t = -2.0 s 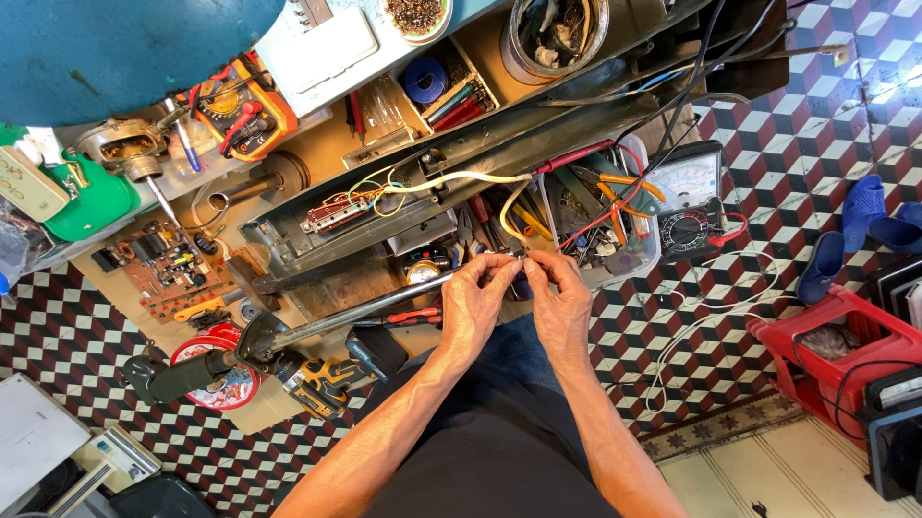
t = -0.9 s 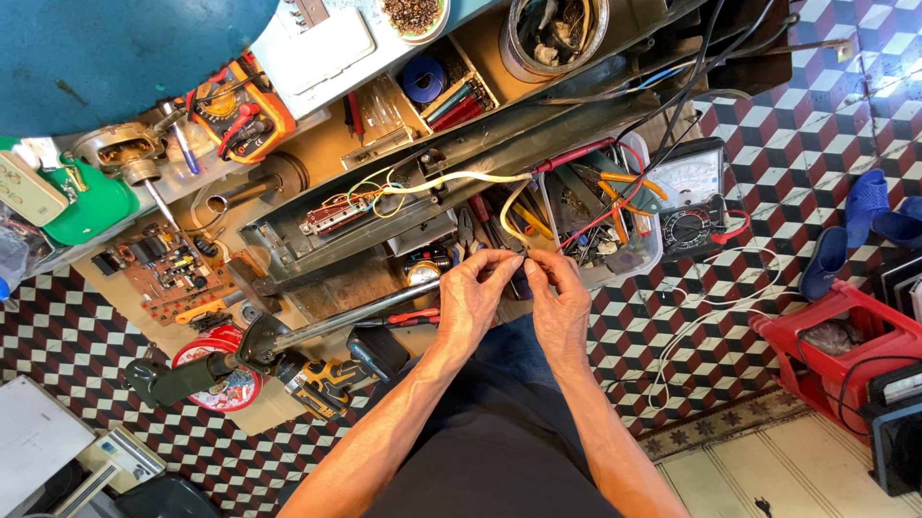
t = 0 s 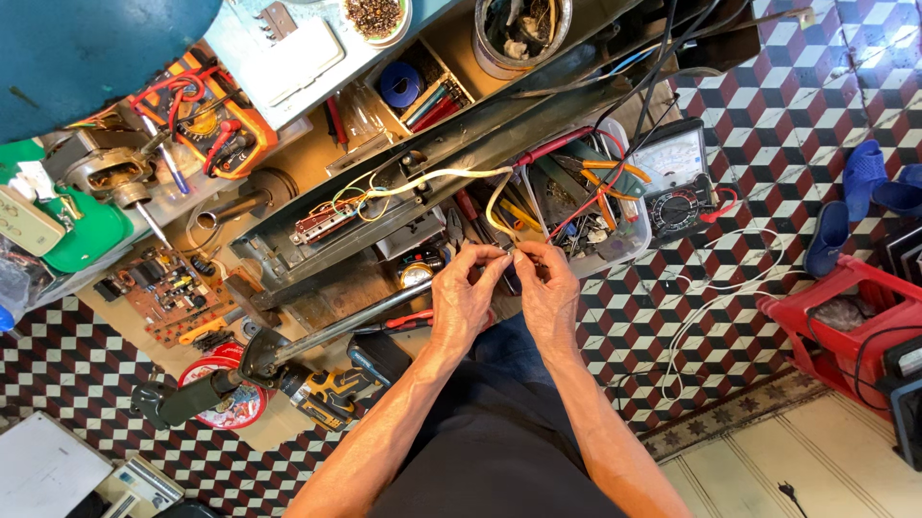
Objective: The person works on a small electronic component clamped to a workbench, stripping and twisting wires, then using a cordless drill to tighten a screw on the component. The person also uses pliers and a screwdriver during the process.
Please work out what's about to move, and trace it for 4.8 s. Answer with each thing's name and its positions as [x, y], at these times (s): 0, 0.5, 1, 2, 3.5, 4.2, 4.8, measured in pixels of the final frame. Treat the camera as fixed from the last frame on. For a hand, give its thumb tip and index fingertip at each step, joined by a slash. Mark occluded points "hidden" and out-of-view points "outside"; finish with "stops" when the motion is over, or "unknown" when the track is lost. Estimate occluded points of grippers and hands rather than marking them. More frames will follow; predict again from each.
blue-handled pliers: hidden hidden hidden [450, 287] [450, 287] [450, 287] [386, 266]
small metal clip: [511, 250] [514, 254] [515, 252] [456, 340] [445, 417] hidden hidden
left hand: [505, 261]/[500, 252] [507, 266]/[502, 256] [509, 265]/[505, 255] [313, 297]/[308, 293] [426, 434]/[431, 412] [399, 410]/[399, 395] [414, 289]/[390, 281]
right hand: [518, 255]/[520, 247] [518, 257]/[518, 250] [520, 259]/[522, 248] [466, 342]/[461, 331] [456, 416]/[443, 411] [464, 398]/[465, 380] [626, 420]/[629, 411]

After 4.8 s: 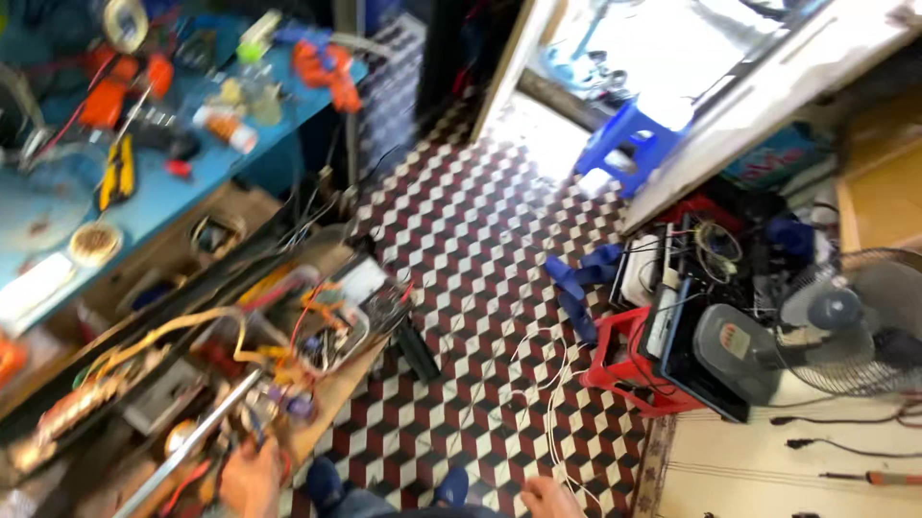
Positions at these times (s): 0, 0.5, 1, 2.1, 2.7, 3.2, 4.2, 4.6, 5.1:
blue-handled pliers: [254, 424] hidden hidden [488, 335] [454, 321] [454, 343] [444, 377] [439, 380] [420, 383]
small metal clip: hidden hidden hidden [423, 237] [421, 261] [419, 276] [418, 302] [414, 310] [406, 352]
left hand: [281, 430]/[260, 440] [395, 356]/[384, 353] [417, 365]/[409, 360] [406, 246]/[422, 247] [402, 261]/[410, 262] [402, 281]/[415, 280] [407, 311]/[411, 296] [406, 321]/[405, 307] [418, 371]/[420, 369]

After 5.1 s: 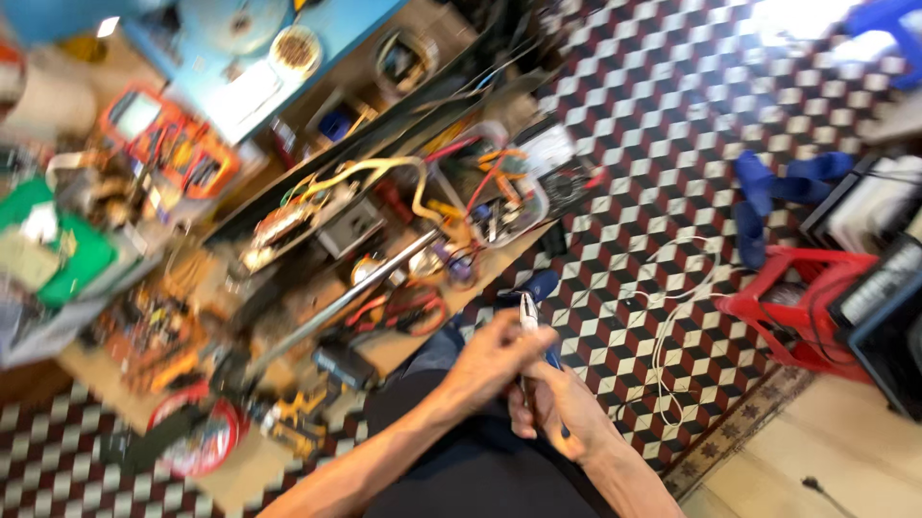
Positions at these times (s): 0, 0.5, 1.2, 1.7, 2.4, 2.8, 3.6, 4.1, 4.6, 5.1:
blue-handled pliers: [534, 331] [385, 386] [291, 339] [328, 310] [345, 303] [268, 296] [250, 353] [255, 367] [261, 370] [235, 374]
small metal clip: [526, 296] [353, 349] hidden hidden hidden hidden [178, 319] [186, 325] stops
left hand: [542, 330]/[539, 320] [364, 375]/[419, 370] [261, 329]/[288, 352] [319, 295]/[339, 306] [340, 300]/[373, 311] [262, 308]/[301, 303] [171, 341]/[176, 320] [184, 344]/[180, 325] stops
right hand: [524, 362]/[517, 380] [391, 375]/[384, 419] [282, 311]/[286, 339] [306, 288]/[307, 320] [310, 282]/[305, 321] [263, 303]/[279, 331] [237, 373]/[254, 391] [258, 376]/[253, 412] [257, 387]/[257, 410] [250, 378]/[231, 423]

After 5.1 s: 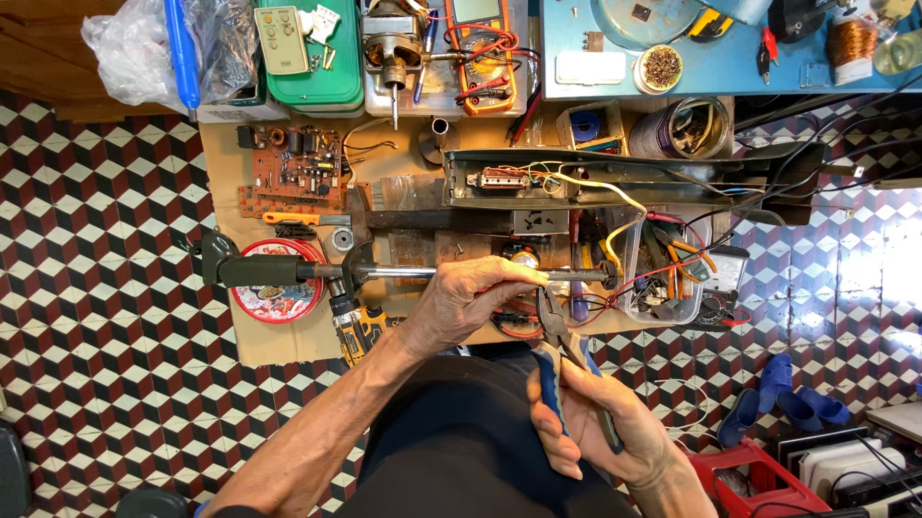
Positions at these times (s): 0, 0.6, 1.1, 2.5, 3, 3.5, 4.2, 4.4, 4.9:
blue-handled pliers: [562, 350] [547, 331] [543, 322] [516, 285] [495, 281] [494, 284] [521, 266] [560, 291] [597, 330]
small metal clip: [545, 283] [537, 258] [527, 254] hidden hidden hidden hidden hidden [606, 276]
left hand: [525, 291]/[539, 278] [524, 268]/[530, 252] [514, 268]/[520, 253] [498, 253]/[519, 284] [491, 261]/[506, 289] [483, 264]/[497, 290] [492, 263]/[503, 280] [515, 267]/[517, 244] [592, 290]/[597, 270]
right hand: [575, 364]/[535, 390] [548, 348]/[502, 352] [552, 331]/[505, 349] [499, 255]/[494, 283] [487, 249]/[474, 283] [483, 251]/[469, 280] [517, 262]/[501, 284] [551, 305]/[534, 313] [594, 354]/[566, 356]

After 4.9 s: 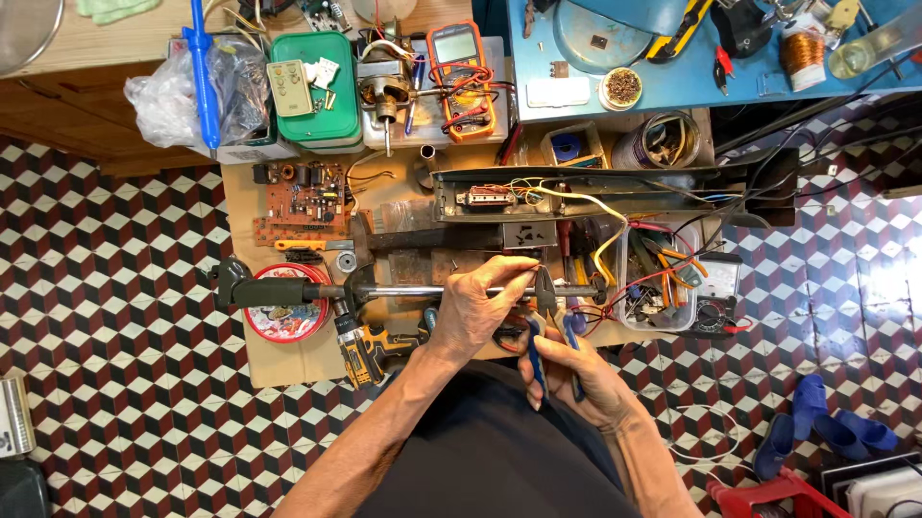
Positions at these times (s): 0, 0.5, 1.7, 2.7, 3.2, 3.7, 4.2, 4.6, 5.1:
blue-handled pliers: [549, 319] [542, 311] [367, 222] stops
small metal clip: [540, 265] [431, 269] [328, 300] [512, 318] [603, 327] [606, 293] [582, 289] stops
left hand: [528, 277]/[533, 260] [423, 281]/[423, 272] [316, 308]/[318, 301] [499, 320]/[502, 315] [594, 328]/[595, 325] [588, 308]/[588, 269] [578, 304]/[576, 273] stops
right hand: [538, 337]/[517, 343] [527, 324]/[520, 338] [454, 273]/[457, 266] [521, 321]/[519, 315] [609, 332]/[599, 328] [607, 294]/[602, 296] [585, 293]/[583, 295] stops

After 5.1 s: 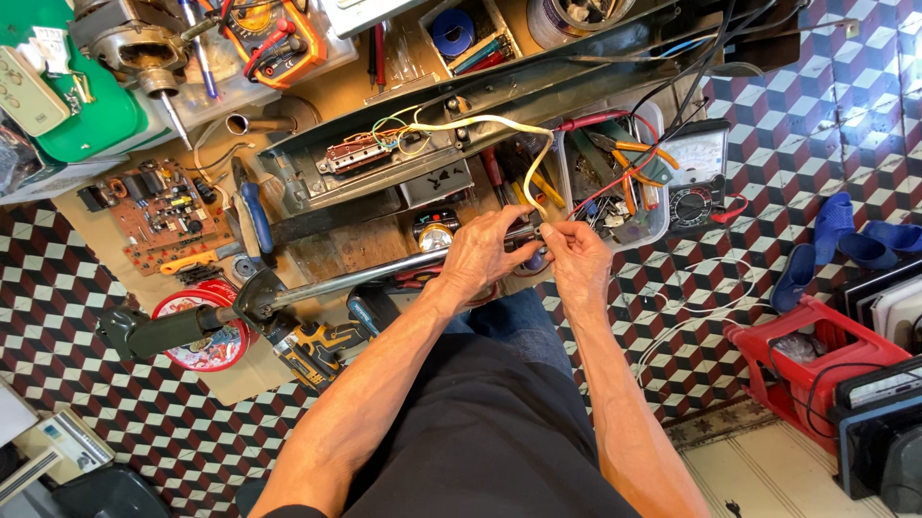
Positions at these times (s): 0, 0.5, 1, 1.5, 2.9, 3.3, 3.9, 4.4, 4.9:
chrome fan pole with dark green neck: [341, 281] [344, 280] [348, 279] [350, 280] [391, 281] [415, 321] stops
left hand: [538, 247]/[526, 206] [538, 240]/[527, 204] [535, 231]/[527, 204] [536, 221]/[528, 202] [534, 243]/[526, 193] [543, 306]/[546, 301] [552, 305]/[555, 312] [630, 326]/[629, 309] [735, 339]/[729, 332]
right hand: [545, 229]/[545, 227] [550, 226]/[544, 230] [547, 226]/[545, 226] [547, 224]/[545, 225] [562, 286]/[561, 274] [575, 327]/[573, 322] [621, 364]/[608, 350] [778, 339]/[752, 323] [866, 400]/[847, 363]

